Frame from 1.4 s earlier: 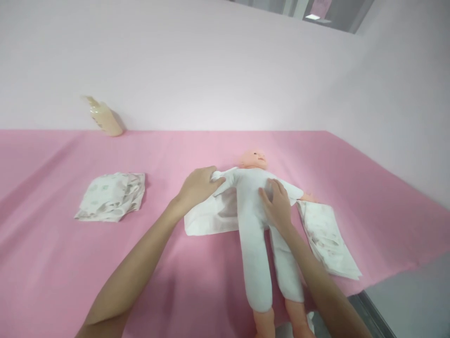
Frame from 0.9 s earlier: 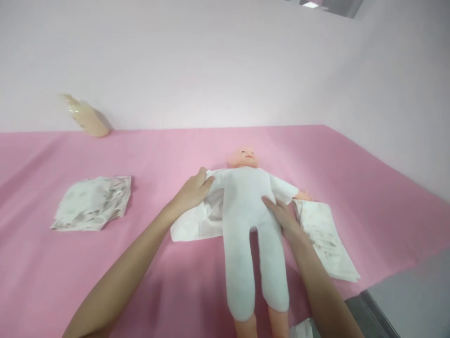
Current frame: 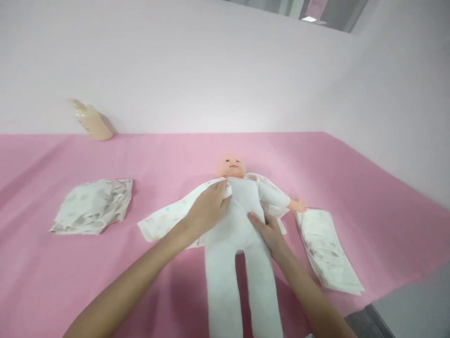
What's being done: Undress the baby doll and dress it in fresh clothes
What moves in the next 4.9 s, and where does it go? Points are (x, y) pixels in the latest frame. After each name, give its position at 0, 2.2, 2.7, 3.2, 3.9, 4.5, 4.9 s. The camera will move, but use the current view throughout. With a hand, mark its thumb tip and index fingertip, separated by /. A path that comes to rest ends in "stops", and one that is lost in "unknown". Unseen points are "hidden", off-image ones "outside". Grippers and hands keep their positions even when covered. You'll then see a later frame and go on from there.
baby doll with white cloth body: (238, 223) (231, 225) (226, 230) (225, 229) (231, 229) stops
white patterned baby shirt: (207, 202) (217, 206) (219, 202) (219, 201) (220, 200) (223, 215) (228, 223)
left hand: (226, 195)/(227, 193) (264, 185)/(275, 167) (267, 183)/(263, 171) (266, 187)/(265, 176) (266, 190)/(265, 184) (250, 181)/(245, 181) unknown

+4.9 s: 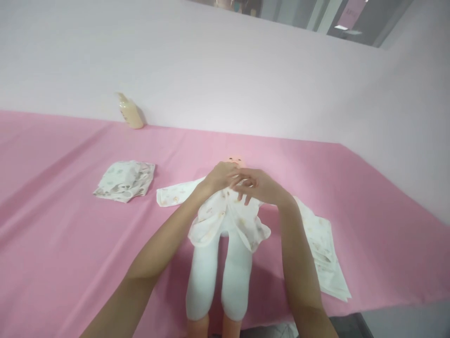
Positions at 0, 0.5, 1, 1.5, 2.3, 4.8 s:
baby doll with white cloth body: (229, 220) (229, 220) (229, 220) (229, 220) (229, 202) (219, 181)
white patterned baby shirt: (229, 207) (225, 206) (220, 203) (229, 199) (229, 190) (217, 183)
white patterned baby pants: (324, 255) (324, 255) (324, 255) (324, 255) (324, 255) outside
right hand: (235, 189)/(227, 179) (238, 187)/(238, 186) (242, 176)/(238, 176) (272, 190)/(274, 180) (258, 182)/(257, 172) unknown

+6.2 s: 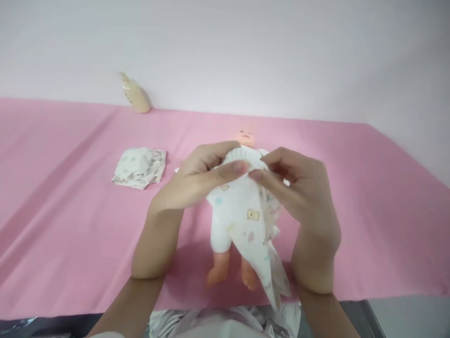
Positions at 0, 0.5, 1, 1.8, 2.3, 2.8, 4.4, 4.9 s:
white patterned baby pants: (250, 216) (254, 215) (279, 236) (253, 198) (263, 206) (261, 199) (245, 215) (239, 205)
left hand: (255, 173)/(249, 181) (251, 189)/(244, 191) (254, 225)/(251, 234) (244, 170)/(252, 176) (246, 230)/(249, 197) (241, 200)/(247, 183) unknown
right hand: (249, 177)/(259, 178) (250, 189)/(266, 201) (331, 156)/(307, 194) (272, 175)/(264, 177) (276, 188)/(254, 183) (265, 196)/(271, 210) (245, 190)/(235, 171) (228, 189)/(215, 159)

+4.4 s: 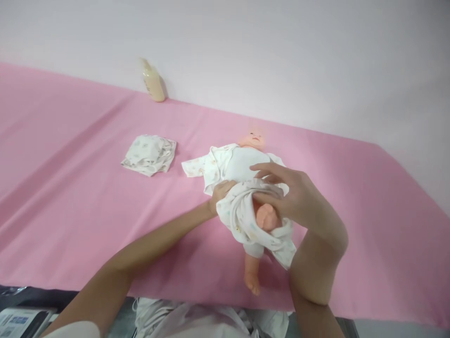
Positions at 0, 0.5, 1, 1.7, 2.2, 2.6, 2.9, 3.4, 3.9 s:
white patterned baby pants: (252, 216) (249, 206) (242, 205) (242, 214) (241, 214) (238, 214) (240, 215) (241, 219) (237, 225)
right hand: (260, 190)/(253, 171) (245, 188)/(237, 156) (208, 242)/(192, 221) (243, 197)/(258, 195) (249, 195)/(239, 187) (238, 182)/(241, 184) (248, 189)/(249, 189) (259, 196)/(257, 193) (248, 208)/(245, 194)

